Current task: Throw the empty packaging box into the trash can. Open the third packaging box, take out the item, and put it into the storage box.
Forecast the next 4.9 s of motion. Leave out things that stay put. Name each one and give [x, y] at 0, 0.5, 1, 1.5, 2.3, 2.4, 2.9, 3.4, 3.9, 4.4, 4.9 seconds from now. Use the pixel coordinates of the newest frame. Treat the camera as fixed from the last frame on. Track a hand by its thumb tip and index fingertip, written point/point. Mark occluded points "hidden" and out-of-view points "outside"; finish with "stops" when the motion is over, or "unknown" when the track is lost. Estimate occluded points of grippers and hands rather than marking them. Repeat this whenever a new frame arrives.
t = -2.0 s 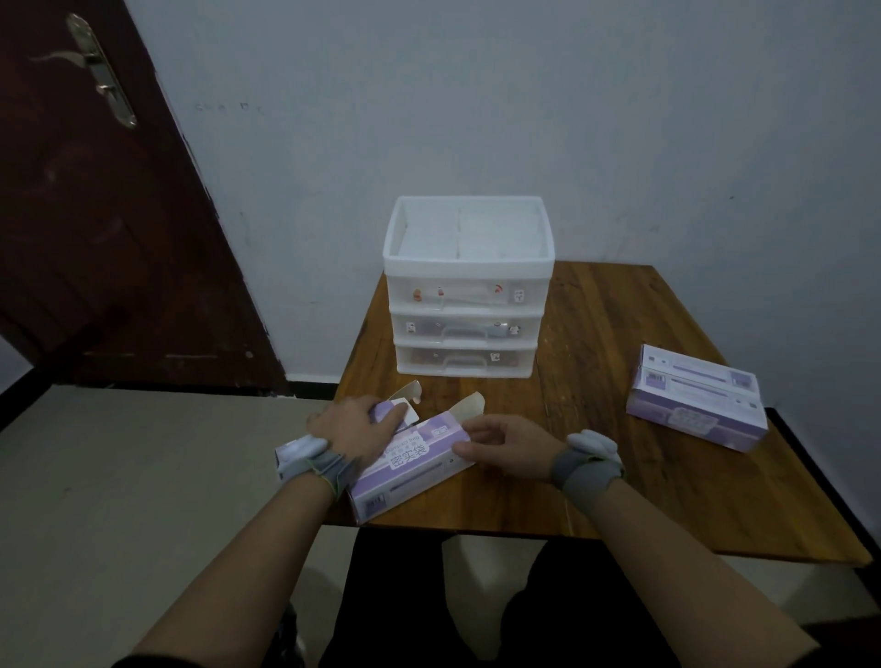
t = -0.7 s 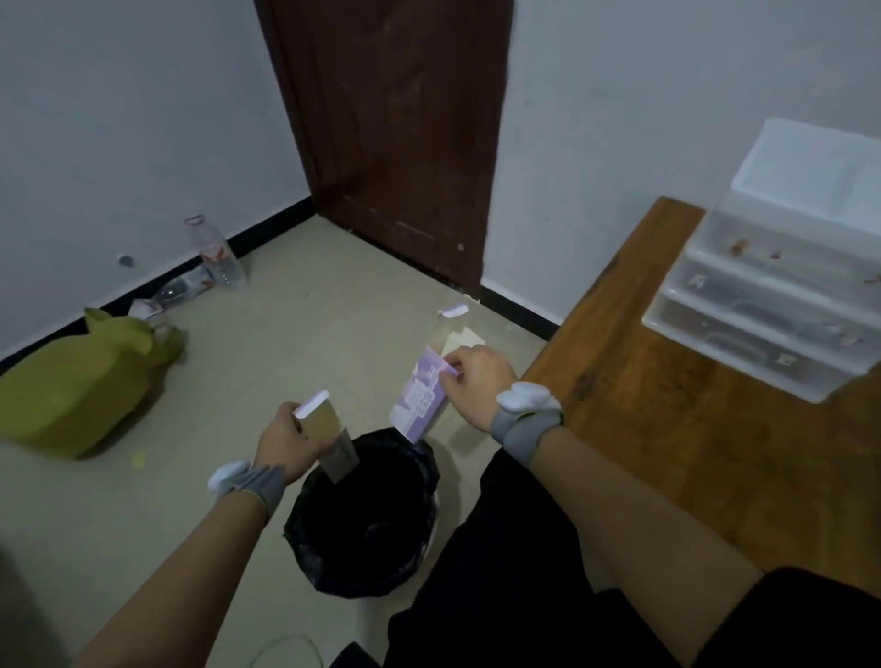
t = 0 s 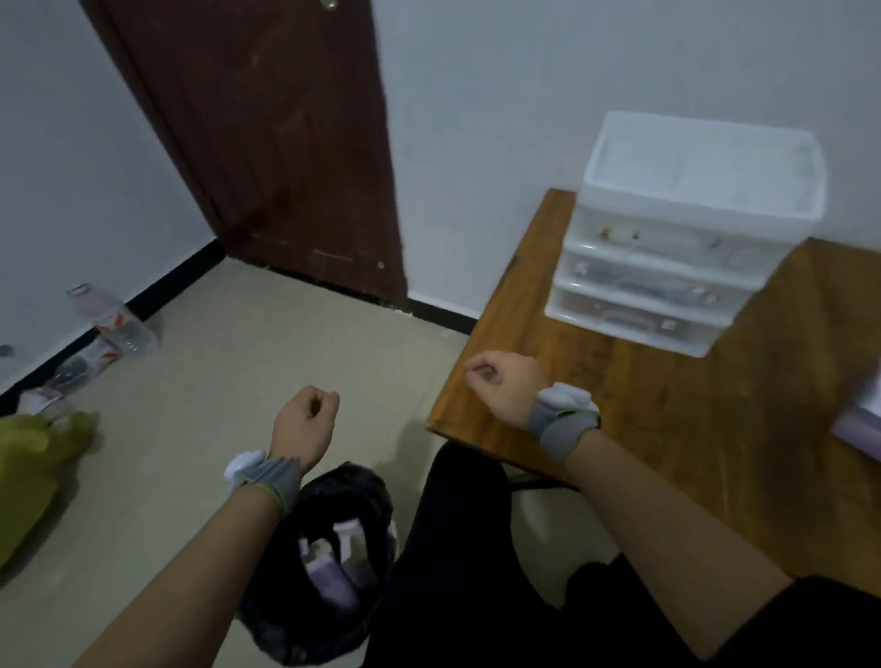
purple and white carton: [863, 423] [863, 423] outside outside [705, 393] [680, 396] [650, 407] [637, 411] [638, 374] stops
clear plastic drawer: [632, 321] [632, 321] [662, 314] [693, 338] outside stops
left hand: [333, 396]/[329, 418] [601, 324]/[597, 338] [605, 292]/[622, 319] [591, 324]/[610, 349] [607, 345]/[613, 362] [615, 343]/[624, 362] [631, 374]/[625, 386] [623, 365]/[617, 389] [627, 336]/[649, 330] [660, 309]/[656, 303] [680, 355]/[677, 316]
right hand: [471, 375]/[464, 369] [731, 386]/[739, 365] [823, 427]/outside [786, 413]/[847, 415] [811, 365]/[810, 372] [783, 369]/[780, 371] [736, 397]/[712, 391] [782, 400]/[764, 395] [737, 370]/[711, 364] [729, 369]/[708, 365] [725, 372]/[705, 366]

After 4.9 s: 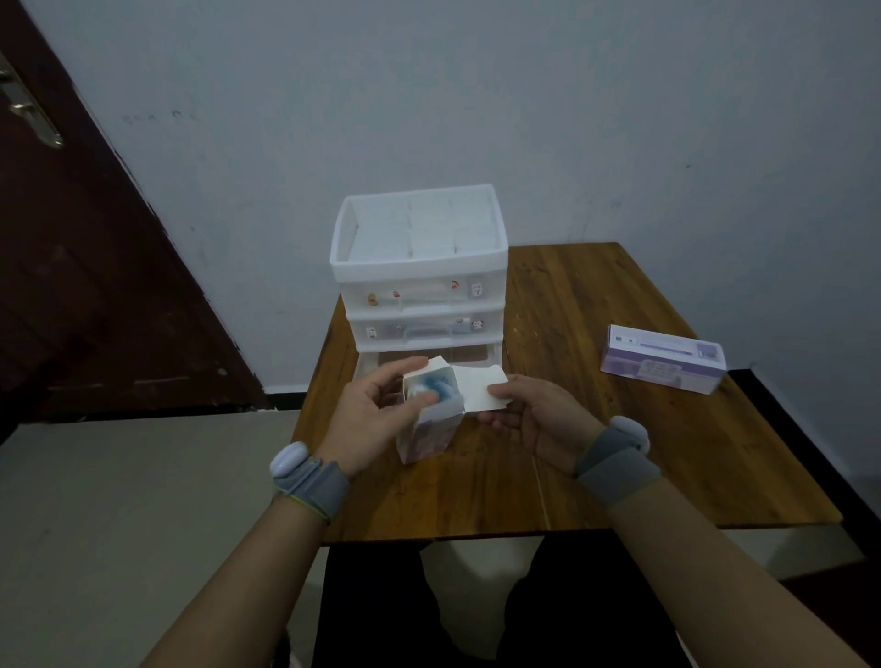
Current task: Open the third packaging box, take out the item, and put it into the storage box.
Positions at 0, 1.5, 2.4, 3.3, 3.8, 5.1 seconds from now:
purple and white carton: [431, 413] [460, 423] [463, 427] [452, 436] [445, 427] [413, 424]
bundle of clear plastic bags: [435, 387] [483, 399] [499, 408] [499, 420] [497, 411] [483, 363]
left hand: [433, 393]/[429, 358] [473, 451]/[460, 393] [477, 448]/[463, 393] [459, 453]/[446, 412] [448, 447]/[434, 411] [393, 404]/[376, 377]
right hand: [487, 387]/[478, 386] [492, 402]/[486, 373] [482, 434]/[482, 372] [502, 432]/[508, 432] [508, 418]/[498, 376] [526, 366]/[525, 345]

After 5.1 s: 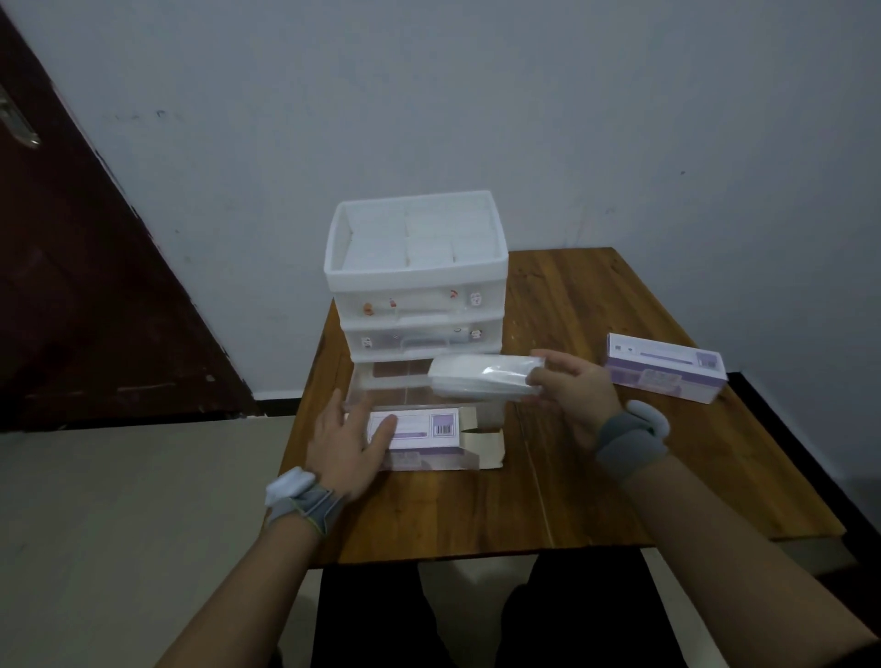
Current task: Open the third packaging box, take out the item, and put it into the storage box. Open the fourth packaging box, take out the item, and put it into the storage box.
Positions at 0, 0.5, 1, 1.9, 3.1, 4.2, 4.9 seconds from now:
purple and white carton: [412, 438] [411, 438] [411, 437] [410, 437] [402, 454] [364, 474] [364, 474]
purple and white carton: [665, 368] [665, 368] [665, 368] [665, 368] [654, 377] [574, 438] [551, 427]
bundle of clear plastic bags: [485, 376] [434, 376] [417, 378] [409, 375] [420, 375] stops
left hand: [391, 417]/[373, 389] [391, 419]/[375, 404] [392, 420]/[376, 403] [391, 420]/[376, 400] [464, 440]/[472, 434] [489, 465]/[481, 384] [532, 475]/[523, 414]
right hand: [527, 378]/[526, 357] [468, 366]/[471, 358] [462, 373]/[473, 366] [436, 389]/[432, 377] [645, 395]/[659, 361] [615, 413]/[606, 396] [615, 409]/[600, 391]

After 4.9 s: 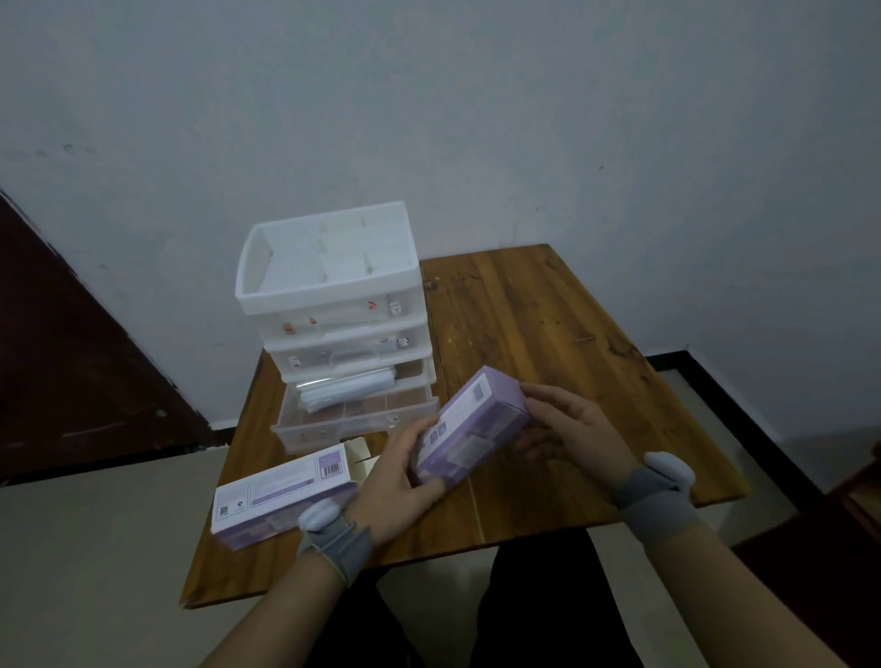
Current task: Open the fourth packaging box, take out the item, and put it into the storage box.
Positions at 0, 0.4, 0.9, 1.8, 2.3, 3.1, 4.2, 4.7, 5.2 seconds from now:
purple and white carton: [469, 426] [450, 432] [439, 436] [455, 438] [456, 437] [430, 428] [429, 434] [432, 441] [434, 443]
bundle of clear plastic bags: hidden hidden hidden hidden hidden hidden [445, 421] [472, 420] [480, 424]
left hand: [454, 475]/[444, 416] [460, 476]/[438, 415] [454, 468]/[429, 427] [464, 468]/[443, 432] [447, 466]/[443, 411] [441, 457]/[422, 407] [441, 465]/[422, 411] [445, 460]/[432, 413] [441, 465]/[432, 412]
right hand: [526, 401]/[515, 386] [490, 429]/[485, 402] [488, 427]/[481, 417] [482, 458]/[437, 392] [491, 390]/[480, 387] [489, 417]/[467, 408] [462, 433]/[452, 372] [485, 415]/[489, 399] [477, 413]/[487, 395]

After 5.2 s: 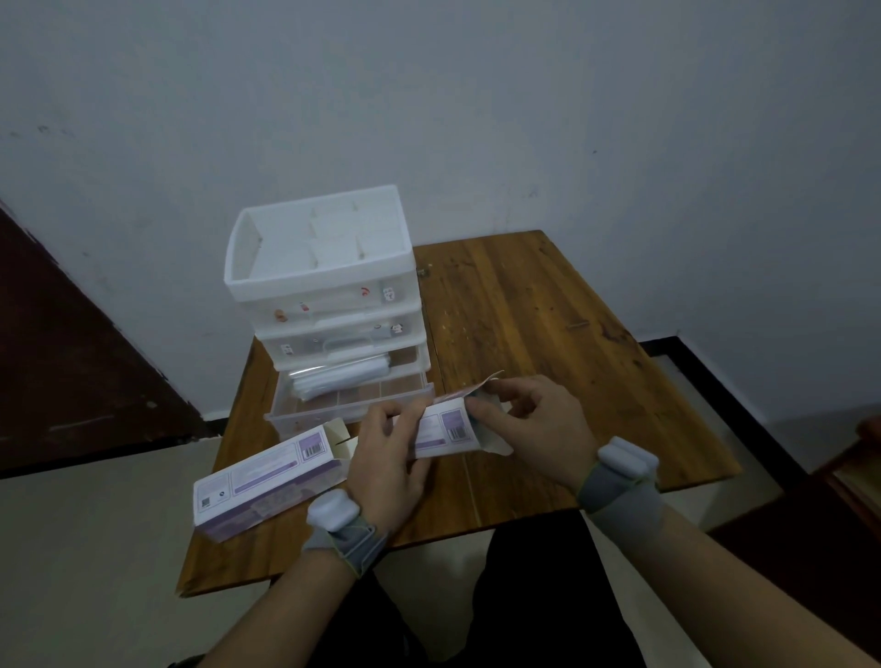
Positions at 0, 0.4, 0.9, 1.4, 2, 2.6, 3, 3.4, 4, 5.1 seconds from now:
bundle of clear plastic bags: [476, 409] [479, 408] [481, 408] [473, 408] hidden hidden hidden hidden hidden [496, 428]
left hand: [437, 451]/[428, 398] [431, 451]/[422, 398] [426, 448]/[421, 395] [422, 450]/[416, 396] [422, 453]/[411, 404] [413, 449]/[413, 399] [402, 450]/[406, 401] [398, 455]/[403, 409] [413, 461]/[417, 413] [413, 453]/[416, 410]
right hand: [473, 398]/[483, 380] [465, 427]/[478, 386] [462, 424]/[475, 387] [475, 388]/[468, 388] [475, 394]/[470, 404] [480, 401]/[474, 398] [465, 421]/[467, 409] [459, 432]/[478, 431] [464, 437]/[473, 419] [503, 436]/[507, 413]

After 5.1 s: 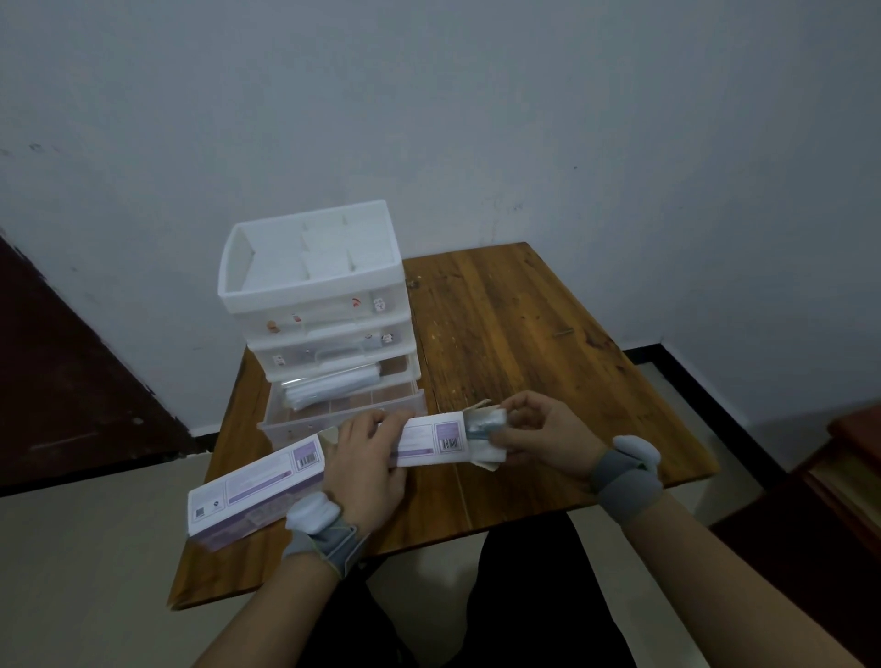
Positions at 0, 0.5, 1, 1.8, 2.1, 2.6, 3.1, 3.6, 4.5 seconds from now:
bundle of clear plastic bags: [485, 432] [481, 430] [525, 412] [428, 364] [352, 398] [337, 416] [341, 411] [345, 402] [345, 402]
left hand: [405, 459]/[407, 417] [408, 454]/[408, 407] [412, 451]/[404, 398] [287, 429]/[269, 400] [295, 435]/[277, 411] [297, 430]/[275, 410] [303, 430]/[269, 404] [310, 436]/[267, 397] [315, 410]/[286, 374]
right hand: [492, 440]/[496, 418] [488, 429]/[481, 420] [561, 421]/[557, 398] [453, 360]/[455, 340] [368, 379]/[370, 369] [353, 410]/[359, 395] [362, 397]/[360, 387] [406, 394]/[412, 353] [397, 399]/[407, 344]

